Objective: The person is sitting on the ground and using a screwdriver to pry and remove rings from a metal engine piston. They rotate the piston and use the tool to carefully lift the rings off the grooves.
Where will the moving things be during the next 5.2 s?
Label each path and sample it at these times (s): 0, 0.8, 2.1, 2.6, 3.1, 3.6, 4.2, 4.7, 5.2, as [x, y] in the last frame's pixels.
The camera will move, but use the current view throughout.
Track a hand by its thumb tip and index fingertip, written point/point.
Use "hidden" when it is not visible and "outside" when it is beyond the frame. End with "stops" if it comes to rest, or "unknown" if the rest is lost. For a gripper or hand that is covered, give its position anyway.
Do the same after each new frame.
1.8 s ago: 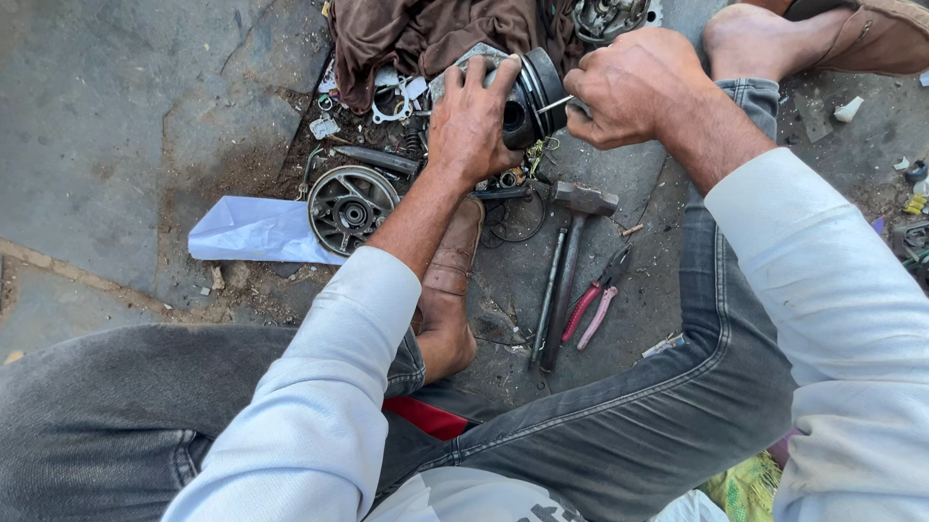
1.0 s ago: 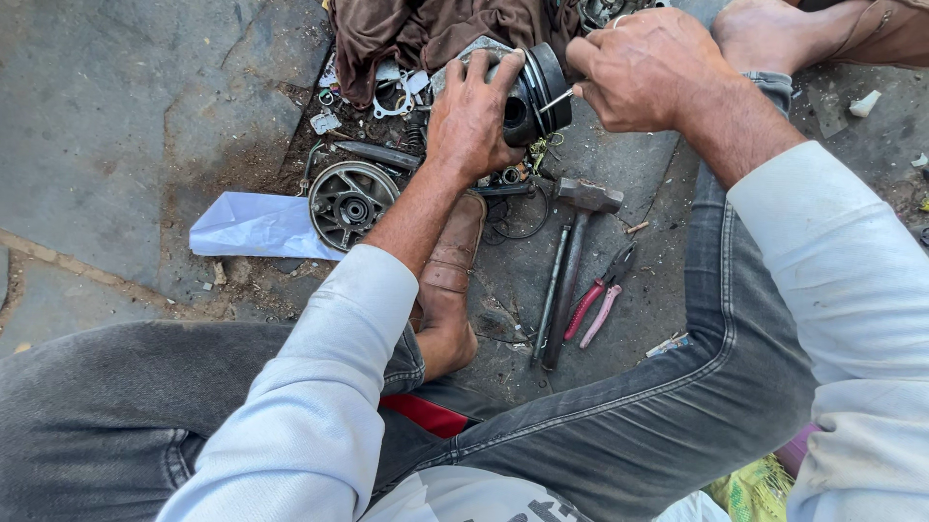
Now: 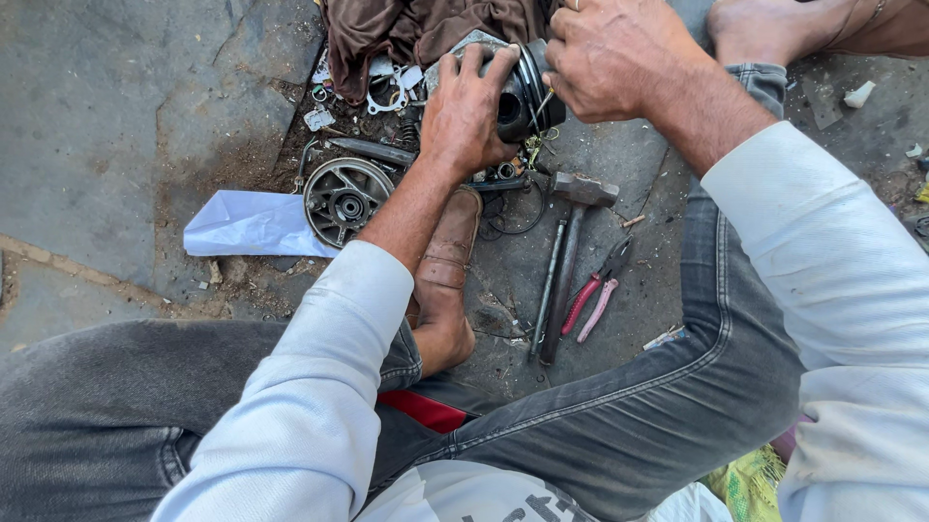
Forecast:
screwdriver shaft with yellow band: [544, 103] [552, 117] hidden [551, 129] [548, 130] [538, 133] hidden hidden hidden
left hand: [504, 151]/[514, 50] [507, 143]/[502, 48] [504, 146]/[511, 36] [496, 138]/[513, 30] [493, 137]/[510, 28] [495, 135]/[512, 26] [493, 136]/[508, 27] [492, 137]/[514, 27] [502, 156]/[513, 31]
right hand: [546, 83]/[566, 55] [580, 112]/[587, 96] [568, 153]/[575, 152] [573, 137]/[577, 128] [550, 153]/[592, 130] [546, 143]/[576, 141] [560, 147]/[567, 148] [556, 149]/[561, 146] [540, 151]/[565, 142]

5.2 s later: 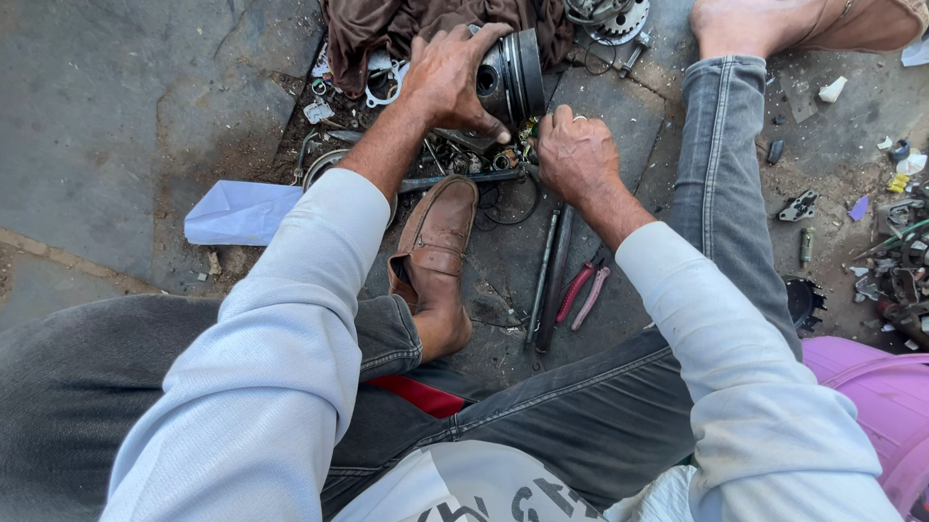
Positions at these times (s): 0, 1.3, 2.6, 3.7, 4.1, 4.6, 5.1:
screwdriver shaft with yellow band: hidden hidden [541, 137] [548, 144] [564, 154] [501, 229] [501, 229]
green screwdriver handle: hidden hidden [591, 147] hidden hidden [606, 239] [606, 239]
left hand: [497, 147]/[507, 26] [518, 136]/[473, 116] [516, 112]/[497, 122] [514, 116]/[498, 121] [512, 120]/[498, 122] [512, 119]/[500, 117] [511, 119]/[493, 121]
right hand: [534, 145]/[558, 135] [530, 134]/[555, 134] [545, 156]/[583, 171] [560, 153]/[563, 155] [576, 181]/[585, 184] [545, 122]/[573, 72] [524, 128]/[549, 42]

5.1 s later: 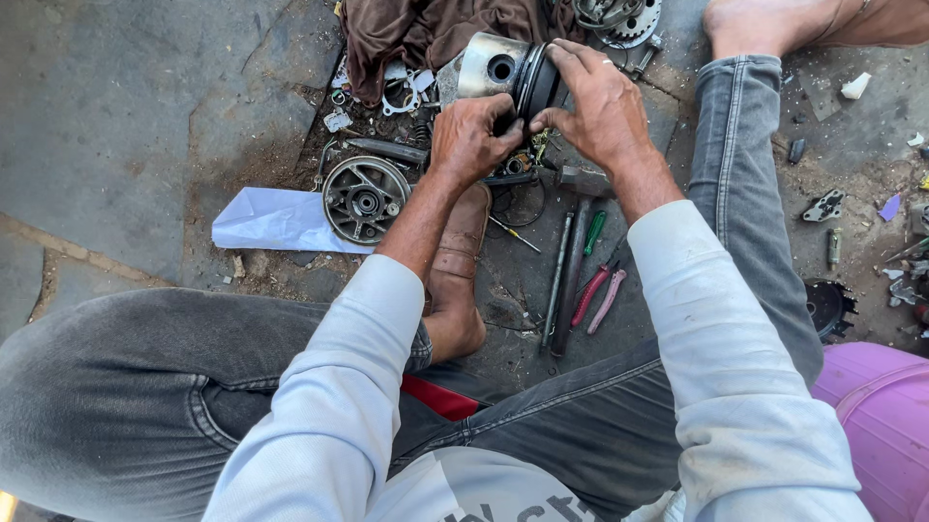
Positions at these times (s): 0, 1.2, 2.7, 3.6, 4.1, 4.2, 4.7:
metal engine piston: [509, 75] [504, 78] [502, 69] [513, 56] [506, 42] stops
thin curved piston ring: [530, 80] [529, 74] [522, 60] [522, 51] [512, 40] stops
left hand: [520, 123]/[502, 125] [520, 127]/[504, 126] [521, 148]/[526, 112] [515, 112]/[513, 2] [510, 99]/outside stops
right hand: [533, 132]/[556, 46] [515, 101]/[538, 115] [528, 101]/[546, 112] [533, 94]/[552, 100] [530, 87]/[560, 85] [525, 81]/[550, 77] [528, 73]/[546, 73]

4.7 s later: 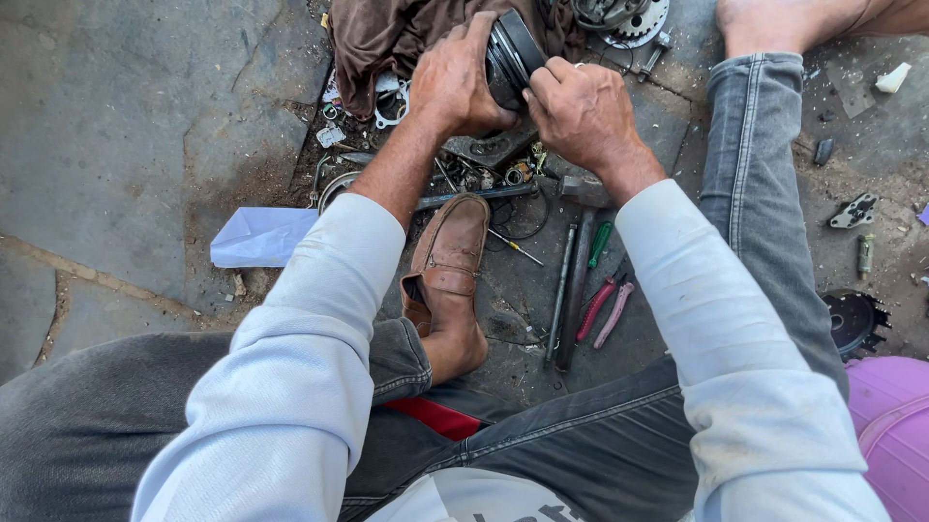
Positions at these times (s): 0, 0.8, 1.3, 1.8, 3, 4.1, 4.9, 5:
metal engine piston: [501, 65] [505, 74] [477, 84] [479, 85] [479, 85] [472, 66] [465, 61] [465, 59]
screwdriver shaft with yellow band: [515, 246] [515, 246] [536, 237] [543, 211] [584, 225] [526, 128] [509, 89] [508, 88]
green screwdriver handle: [599, 244] [599, 244] [599, 244] [599, 244] [644, 196] [532, 152] [502, 119] [501, 117]
thin curved piston ring: [509, 59] [509, 61] [489, 57] [490, 57] [490, 57] [481, 42] [468, 39] [469, 38]
left hand: [509, 115]/[489, 9] [532, 120]/[456, 14] [492, 150]/[473, 127] [519, 209]/[523, 201] [560, 217]/[568, 199] [486, 112]/[417, 1] [484, 101]/outside [484, 102]/outside
right hand: [524, 93]/[543, 92] [541, 254]/[547, 234] [536, 242]/[552, 242] [614, 214]/[634, 215] [659, 196]/[666, 168] [522, 146]/[528, 116] [497, 114]/[517, 93] [495, 115]/[517, 94]

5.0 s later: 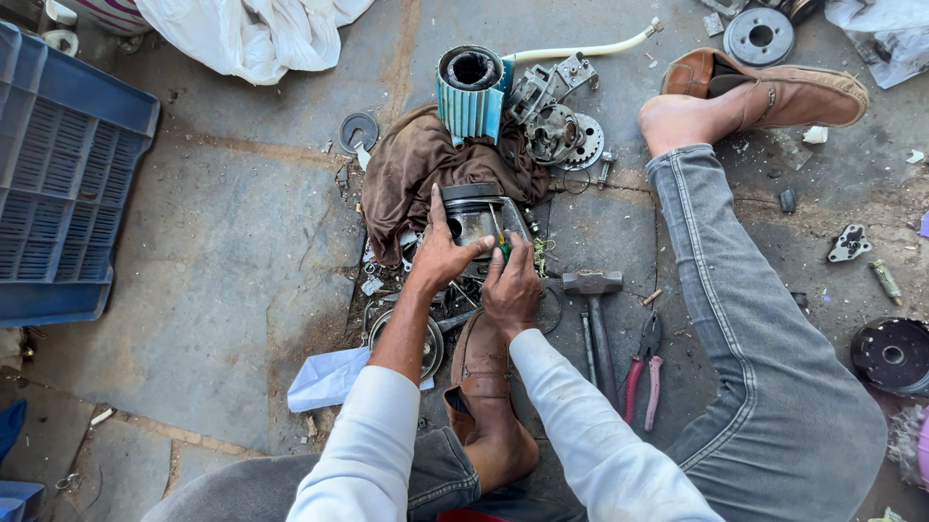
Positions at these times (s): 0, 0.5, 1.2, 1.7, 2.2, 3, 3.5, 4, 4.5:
screwdriver shaft with yellow band: [498, 229] [494, 225] [491, 221] [494, 215] [493, 218] [490, 193] [483, 191] [572, 159] [596, 238]
thin curved piston ring: [470, 203] [470, 203] [466, 200] [466, 200] [467, 197] [468, 191] [465, 193] [556, 112] [659, 20]
left hand: [492, 242]/[425, 186] [486, 240]/[424, 187] [489, 235]/[424, 188] [488, 235]/[423, 187] [489, 236]/[423, 189] [488, 237]/[424, 187] [494, 244]/[419, 185] [498, 252]/[429, 182] [509, 240]/[430, 211]
right hand: [499, 249]/[512, 230] [502, 241]/[509, 244] [499, 237]/[510, 235] [506, 226]/[513, 220] [503, 231]/[520, 222] [501, 206]/[511, 213] [499, 201]/[509, 212] [591, 162]/[602, 172] [618, 243]/[639, 256]

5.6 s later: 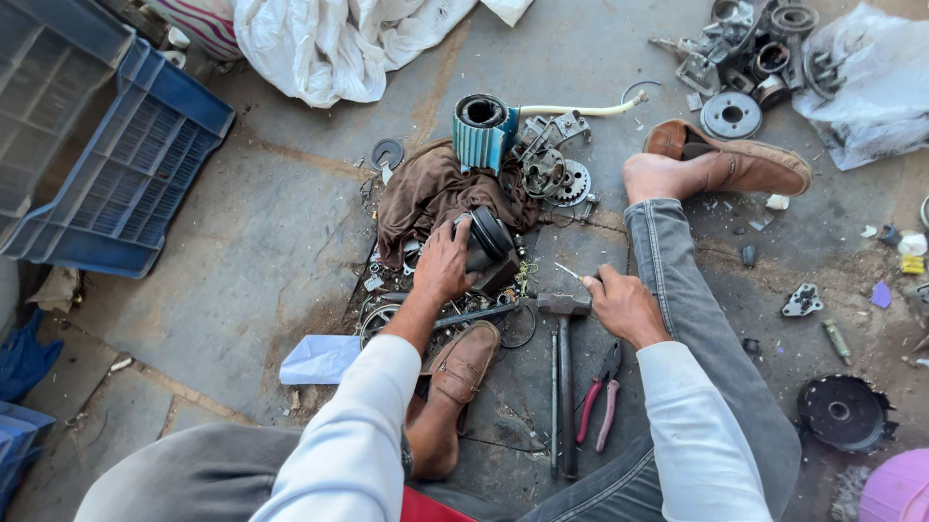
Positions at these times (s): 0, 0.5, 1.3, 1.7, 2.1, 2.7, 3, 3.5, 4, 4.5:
metal engine piston: [480, 239] [470, 241] [470, 241] [470, 241] [470, 241] [475, 263] [472, 264] [472, 263] [476, 264] [478, 268]
screwdriver shaft with yellow band: [573, 274] [614, 248] hidden hidden hidden [553, 333] [542, 335] [475, 254] [478, 233] [530, 234]
green screwdriver handle: hidden hidden hidden hidden outside [582, 343] [563, 346] hidden hidden hidden
left hand: [476, 277]/[466, 216] [427, 165]/[423, 110] outside outside outside [467, 289]/[437, 244] [463, 294]/[442, 246] [446, 289]/[449, 241] [452, 294]/[449, 243] [456, 300]/[453, 240]
right hand: [588, 277]/[603, 286] [622, 239]/[613, 255] unknown

